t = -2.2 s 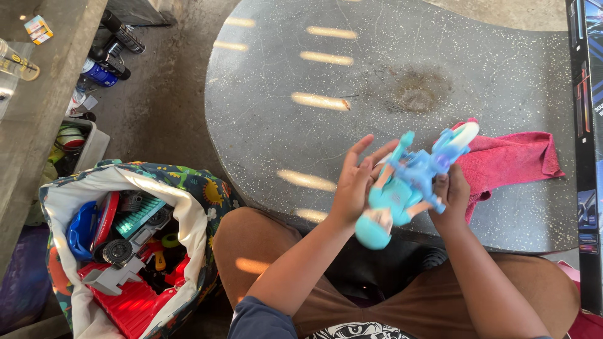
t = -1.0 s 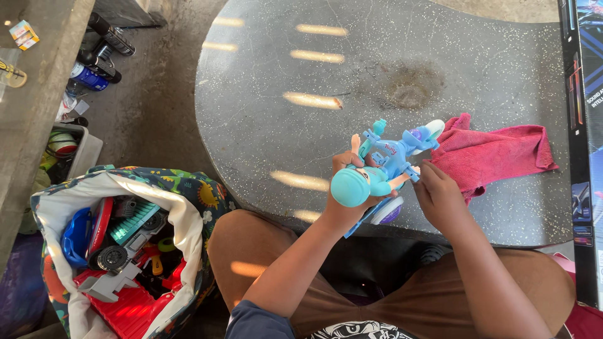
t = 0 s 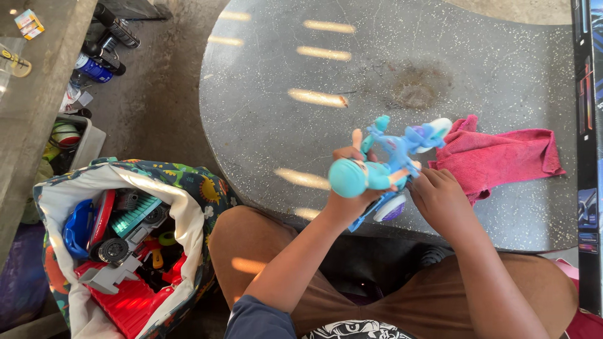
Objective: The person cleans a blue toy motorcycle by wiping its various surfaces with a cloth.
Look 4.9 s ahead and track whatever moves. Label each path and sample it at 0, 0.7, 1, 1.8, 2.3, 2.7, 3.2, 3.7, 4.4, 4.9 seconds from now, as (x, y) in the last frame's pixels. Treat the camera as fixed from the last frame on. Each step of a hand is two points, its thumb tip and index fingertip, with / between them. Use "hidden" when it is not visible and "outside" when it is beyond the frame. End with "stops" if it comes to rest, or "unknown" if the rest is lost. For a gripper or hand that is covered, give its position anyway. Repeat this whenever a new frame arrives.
blue toy motorcycle with turquoise rider: (385, 168) (396, 172) (383, 165) (397, 172) (383, 165) (379, 160) (377, 160) (386, 165) (386, 168) (386, 162)
left hand: (395, 188)/(362, 158) (409, 201)/(376, 169) (402, 196)/(365, 163) (415, 200)/(375, 157) (403, 184)/(366, 148) (396, 170)/(360, 139) (393, 172)/(358, 141) (405, 188)/(365, 150) (412, 186)/(376, 155) (406, 184)/(364, 153)
right hand: (411, 189)/(415, 184) (434, 168)/(426, 170) (420, 178)/(411, 177) (429, 183)/(427, 171) (424, 179)/(425, 170) (414, 175)/(418, 169) (405, 180)/(412, 177) (429, 170)/(433, 167) (428, 172)/(430, 167) (419, 177)/(422, 169)

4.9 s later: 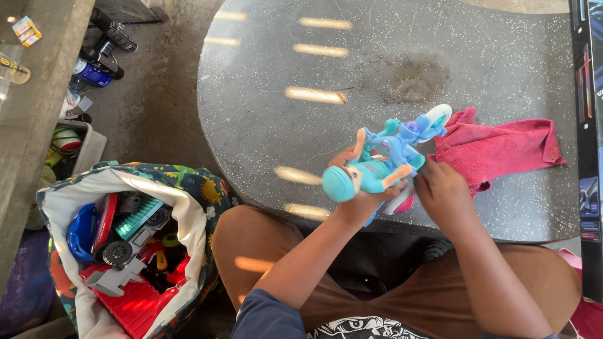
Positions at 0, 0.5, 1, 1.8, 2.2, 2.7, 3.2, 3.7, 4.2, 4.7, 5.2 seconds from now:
left hand: (404, 183)/(362, 153) (410, 179)/(363, 154) (414, 181)/(364, 151) (405, 184)/(359, 150) (403, 186)/(359, 149) (398, 183)/(355, 146) (399, 187)/(355, 148) (408, 180)/(388, 151) (410, 187)/(370, 155) (401, 189)/(363, 148) (402, 185)/(355, 154)
right hand: (418, 176)/(420, 168) (411, 182)/(414, 175) (421, 170)/(422, 161) (419, 173)/(423, 174) (417, 174)/(418, 170) (405, 185)/(405, 175) (409, 182)/(410, 173) (421, 177)/(417, 168) (419, 181)/(419, 163) (410, 186)/(407, 176) (412, 178)/(408, 173)

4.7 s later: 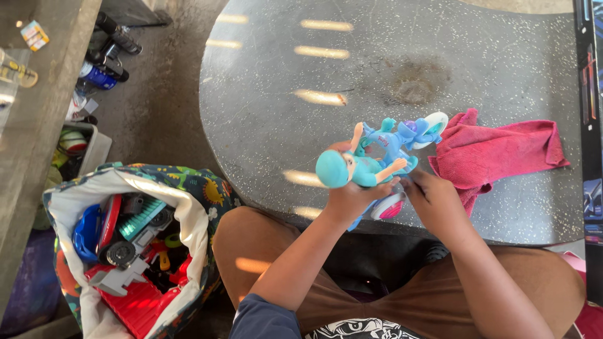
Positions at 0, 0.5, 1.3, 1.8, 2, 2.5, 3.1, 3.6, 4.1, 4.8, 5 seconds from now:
left hand: (395, 186)/(356, 148) (397, 183)/(348, 154) (398, 180)/(351, 150) (406, 186)/(359, 152) (396, 179)/(351, 144) (400, 182)/(361, 141) (398, 182)/(370, 150) (385, 175)/(351, 136) (396, 185)/(354, 147) (397, 186)/(351, 153) (400, 187)/(353, 158)
right hand: (406, 183)/(402, 173) (407, 175)/(404, 170) (407, 178)/(407, 169) (420, 171)/(419, 156) (406, 174)/(412, 175) (419, 166)/(416, 159) (408, 173)/(411, 172) (394, 182)/(402, 185) (412, 174)/(417, 178) (408, 174)/(411, 169) (405, 180)/(410, 178)

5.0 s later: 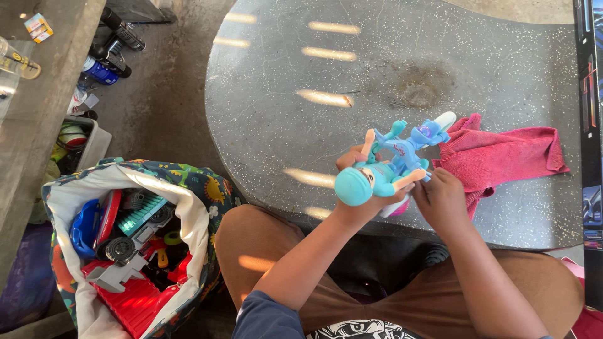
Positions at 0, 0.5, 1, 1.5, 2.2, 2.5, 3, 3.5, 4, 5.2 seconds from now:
left hand: (411, 188)/(367, 156) (411, 186)/(365, 153) (412, 194)/(374, 157) (406, 187)/(366, 151) (416, 194)/(374, 161) (410, 193)/(369, 152) (357, 148)/(357, 136) (358, 149)/(374, 141) (387, 165)/(357, 134) (414, 225)/(395, 201)
right hand: (414, 183)/(419, 181) (419, 178)/(418, 172) (425, 172)/(425, 166) (413, 178)/(415, 176) (422, 183)/(423, 180) (429, 175)/(427, 169) (425, 187)/(423, 175) (420, 192)/(424, 182) (464, 164)/(466, 153) (404, 177)/(403, 167)

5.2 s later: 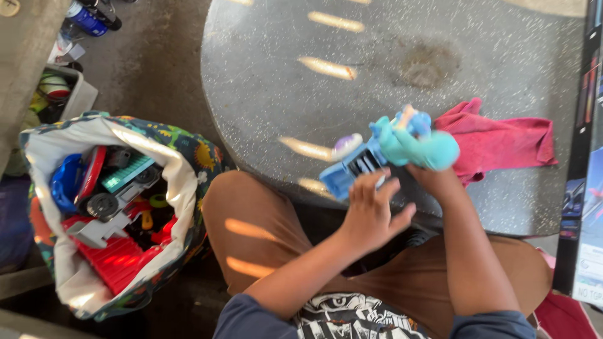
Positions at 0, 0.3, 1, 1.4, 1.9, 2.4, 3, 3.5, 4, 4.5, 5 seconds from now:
blue toy motorcycle with turquoise rider: (388, 151) (387, 138) (393, 123) (391, 123) (389, 117) (389, 117) (392, 121) (389, 122) (390, 124) (379, 117) (370, 118)
left hand: (411, 207)/(395, 181) (380, 166)/(384, 148) (391, 167)/(388, 149) (390, 159)/(396, 147) (385, 159)/(386, 144) (384, 156)/(393, 147) (387, 157)/(396, 149) (388, 160)/(396, 148) (404, 174)/(400, 172) (373, 161)/(365, 135) (344, 179)/(328, 133)
right hand: (403, 161)/(404, 151) (401, 166)/(401, 158) (402, 159)/(404, 151) (413, 152)/(414, 144) (403, 149)/(407, 137) (397, 147)/(398, 129) (401, 152)/(400, 145) (400, 150)/(398, 143) (426, 150)/(424, 142) (418, 165)/(413, 148) (398, 154)/(398, 140)

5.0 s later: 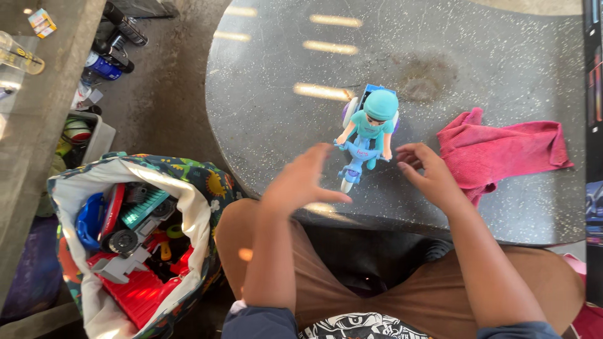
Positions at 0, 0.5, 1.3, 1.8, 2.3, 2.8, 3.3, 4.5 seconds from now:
blue toy motorcycle with turquoise rider: (368, 132) (387, 128) (393, 127) stops
left hand: (347, 196)/(328, 151) (360, 166)/(355, 150) (371, 157)/(361, 146) (377, 161)/(376, 150) (373, 160)/(376, 149) (374, 160)/(377, 151) (373, 169)/(377, 151) (368, 159)/(379, 153)
right hand: (400, 165)/(399, 151) (390, 163)/(393, 150) (401, 163)/(407, 149) (389, 160)/(396, 145) stops

